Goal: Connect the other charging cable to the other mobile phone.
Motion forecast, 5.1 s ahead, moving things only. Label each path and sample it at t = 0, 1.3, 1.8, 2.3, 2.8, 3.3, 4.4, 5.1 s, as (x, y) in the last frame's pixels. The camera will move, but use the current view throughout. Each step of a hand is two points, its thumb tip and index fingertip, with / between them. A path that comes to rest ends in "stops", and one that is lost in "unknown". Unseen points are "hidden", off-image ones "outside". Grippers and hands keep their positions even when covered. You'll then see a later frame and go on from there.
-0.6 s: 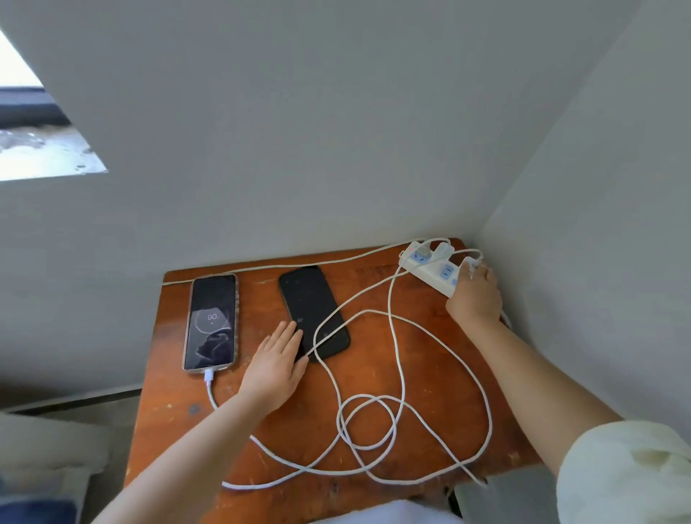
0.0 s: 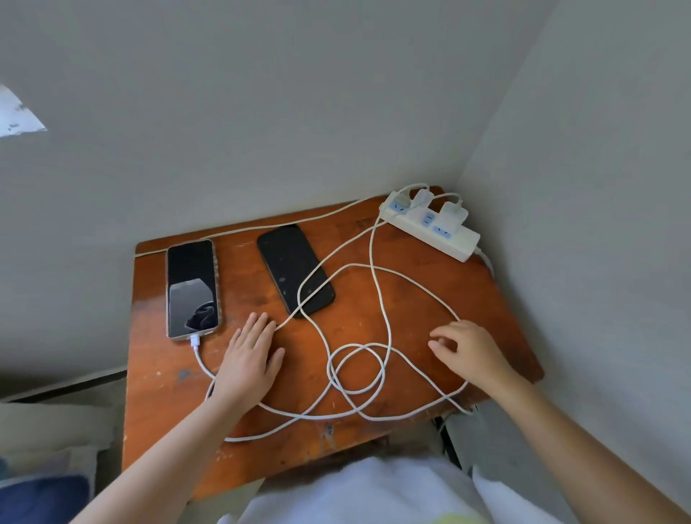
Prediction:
black smartphone: (295, 270) (295, 270) (295, 270) (295, 270) (295, 270) (295, 270) (294, 271) (235, 291)
white charging cable: (329, 362) (363, 319) (369, 330) (322, 315) (294, 322) (320, 310) (319, 317) (288, 325)
white charging cable: (383, 373) (383, 373) (383, 373) (383, 373) (368, 361) (349, 365) stops
left hand: (283, 341)/(273, 310) (354, 335)/(362, 326) (343, 342)/(342, 322) (303, 327)/(306, 328) (256, 334)/(249, 298) (291, 326)/(307, 318) (287, 302)/(320, 259) (255, 324)/(259, 244)
right hand: (429, 339)/(426, 329) (391, 310)/(380, 301) (400, 352)/(394, 343) (334, 301)/(349, 295) (389, 318)/(394, 304) (350, 270)/(349, 276) (365, 297)/(359, 280) (314, 269)/(311, 267)

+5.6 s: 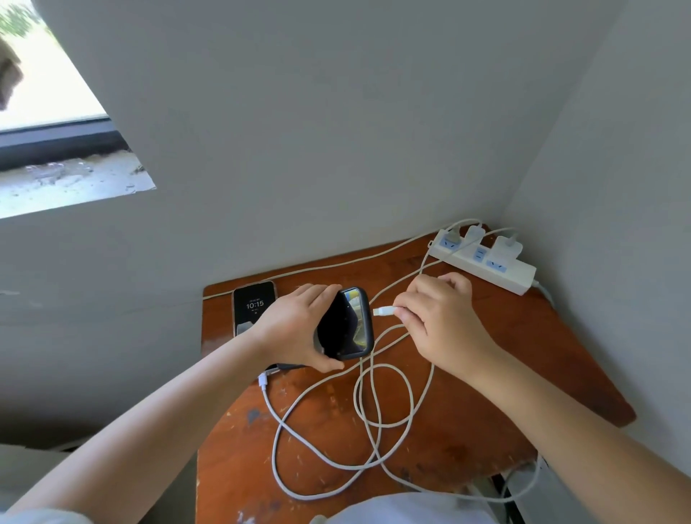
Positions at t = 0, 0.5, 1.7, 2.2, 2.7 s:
black smartphone: (324, 327) (338, 332) (346, 338) (337, 319) (348, 309)
white charging cable: (367, 358) (373, 367) (373, 382) (372, 367) (372, 367)
left hand: (347, 360)/(342, 281) (360, 364)/(360, 286) (359, 368)/(373, 302) (340, 332)/(363, 315) (342, 313)/(380, 314)
right hand: (402, 316)/(398, 312) (409, 332)/(407, 327) (406, 359)/(406, 354) (419, 373)/(407, 355) (409, 357)/(411, 354)

